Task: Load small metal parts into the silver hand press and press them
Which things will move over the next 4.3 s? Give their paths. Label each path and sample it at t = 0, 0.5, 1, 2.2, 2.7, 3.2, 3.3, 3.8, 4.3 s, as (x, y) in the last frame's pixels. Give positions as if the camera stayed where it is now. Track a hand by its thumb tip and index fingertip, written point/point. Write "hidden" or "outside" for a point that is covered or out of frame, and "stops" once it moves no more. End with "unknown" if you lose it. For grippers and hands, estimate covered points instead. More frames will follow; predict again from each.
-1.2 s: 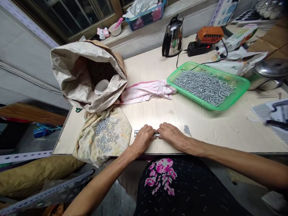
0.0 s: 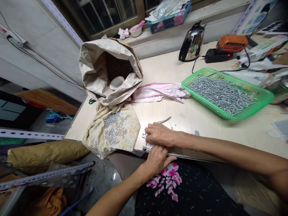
silver hand press: (152, 142) (147, 139) (151, 139) (153, 138) (152, 139) (153, 139) (153, 139) (152, 138) (158, 137)
left hand: (176, 160)/(172, 145) (165, 151)/(166, 142) (129, 118)/(130, 120) (148, 142)/(145, 144) (147, 144)/(143, 147) (147, 144)/(144, 148) (148, 144)/(144, 148) (146, 144)/(144, 148) (158, 143)/(162, 129)
right hand: (151, 140)/(153, 140) (146, 126)/(146, 127) (185, 121)/(180, 118) (164, 140)/(164, 144) (160, 142)/(162, 141) (162, 145)/(157, 125) (162, 144)/(157, 125) (161, 142)/(157, 128) (162, 142)/(157, 126)

